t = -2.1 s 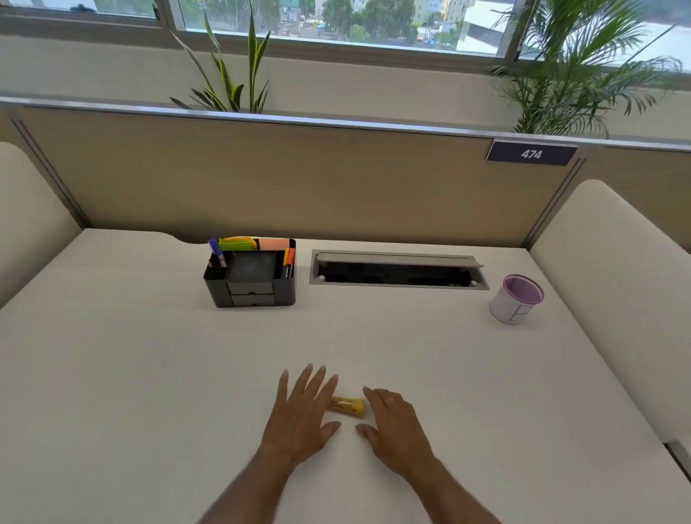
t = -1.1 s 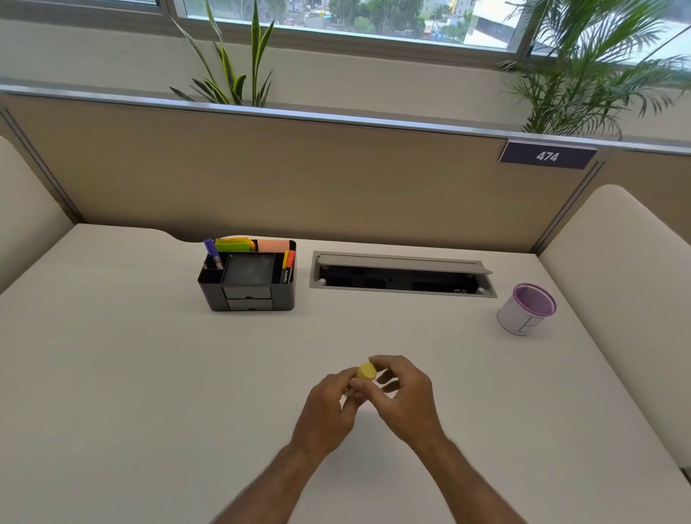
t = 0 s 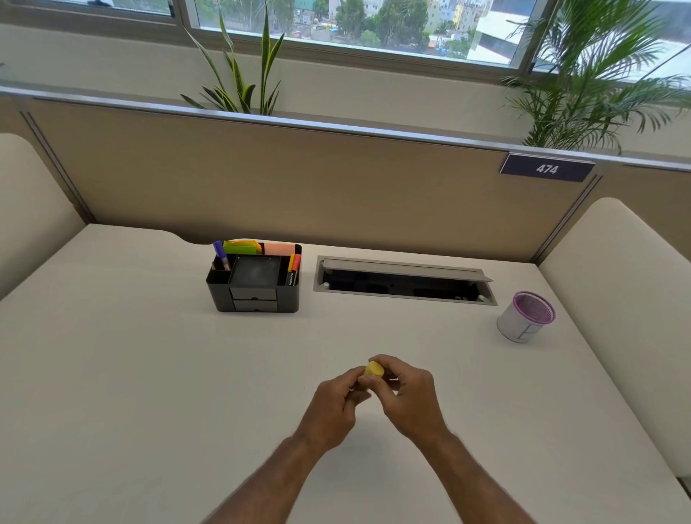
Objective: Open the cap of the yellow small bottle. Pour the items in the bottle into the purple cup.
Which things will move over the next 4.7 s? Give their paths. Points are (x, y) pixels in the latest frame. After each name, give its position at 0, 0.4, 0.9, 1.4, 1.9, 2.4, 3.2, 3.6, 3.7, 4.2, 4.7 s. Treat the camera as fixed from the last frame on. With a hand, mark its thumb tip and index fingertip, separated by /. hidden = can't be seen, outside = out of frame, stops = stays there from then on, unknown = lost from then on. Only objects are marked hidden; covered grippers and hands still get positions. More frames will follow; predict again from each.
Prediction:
small translucent yellow bottle: (366, 381) (363, 376) (338, 364) (341, 373) (373, 369) (444, 333) (558, 306) (547, 301) stops
yellow bottle cap: (374, 370) (370, 363) (382, 388) (373, 424) stops
left hand: (357, 388)/(377, 367) (361, 380)/(372, 358) (344, 375)/(343, 357) (347, 384)/(345, 368) (378, 378)/(377, 361) (420, 367)/(407, 332) (428, 379)/(414, 346) stops
right hand: (365, 379)/(369, 366) (362, 372)/(370, 351) (368, 394)/(381, 376) (352, 432)/(372, 420) (369, 391)/(373, 373) (439, 346)/(448, 333) (561, 317)/(563, 312) (544, 300)/(555, 289) (543, 297)/(566, 278) (549, 295)/(569, 277) (547, 295)/(574, 275)

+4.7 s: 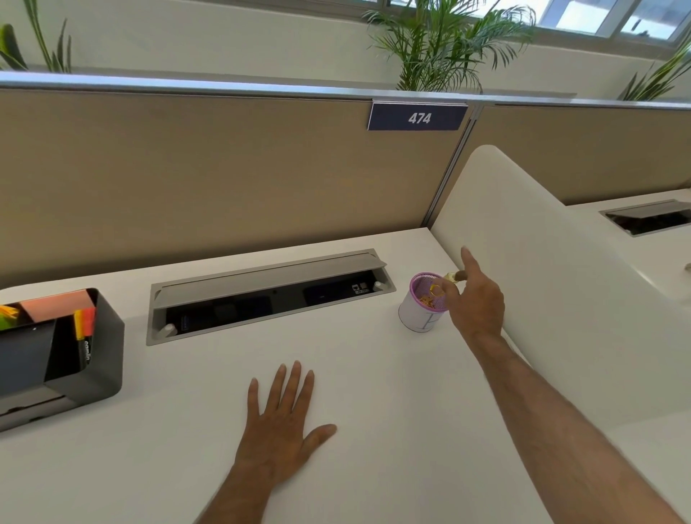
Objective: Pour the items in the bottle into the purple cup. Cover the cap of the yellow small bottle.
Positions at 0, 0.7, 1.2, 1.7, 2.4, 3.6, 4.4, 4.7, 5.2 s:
small translucent yellow bottle: (443, 283) (371, 323) (234, 453) outside outside outside outside outside (5, 475)
yellow bottle cap: outside outside outside outside outside (213, 503) (203, 502) (198, 502) (54, 433)
left hand: (328, 425)/(306, 380) (331, 406)/(308, 359) (248, 462)/(242, 443) outside/(183, 520) outside outside/(200, 511) outside/(185, 523) outside/(177, 521) outside/(42, 493)
right hand: (443, 279)/(467, 249) (387, 323)/(385, 325) (261, 458)/(256, 461) outside/(237, 522) outside outside/(195, 500) outside/(191, 503) outside/(183, 509) (2, 478)/(13, 427)

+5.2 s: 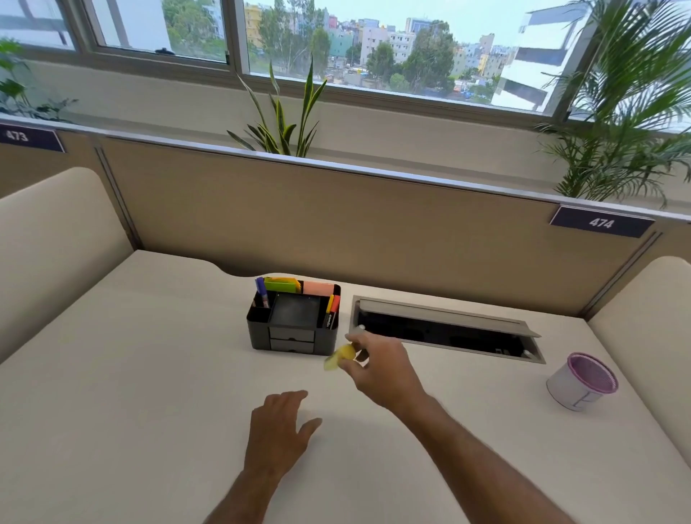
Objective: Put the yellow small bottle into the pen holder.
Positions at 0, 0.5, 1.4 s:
small translucent yellow bottle: (337, 359) (272, 298) hidden
yellow bottle cap: (348, 351) (275, 288) hidden
left hand: (324, 416)/(308, 390) (304, 413)/(283, 394) (303, 407)/(282, 372)
right hand: (339, 359)/(342, 338) (268, 293)/(281, 293) (259, 313)/(267, 302)

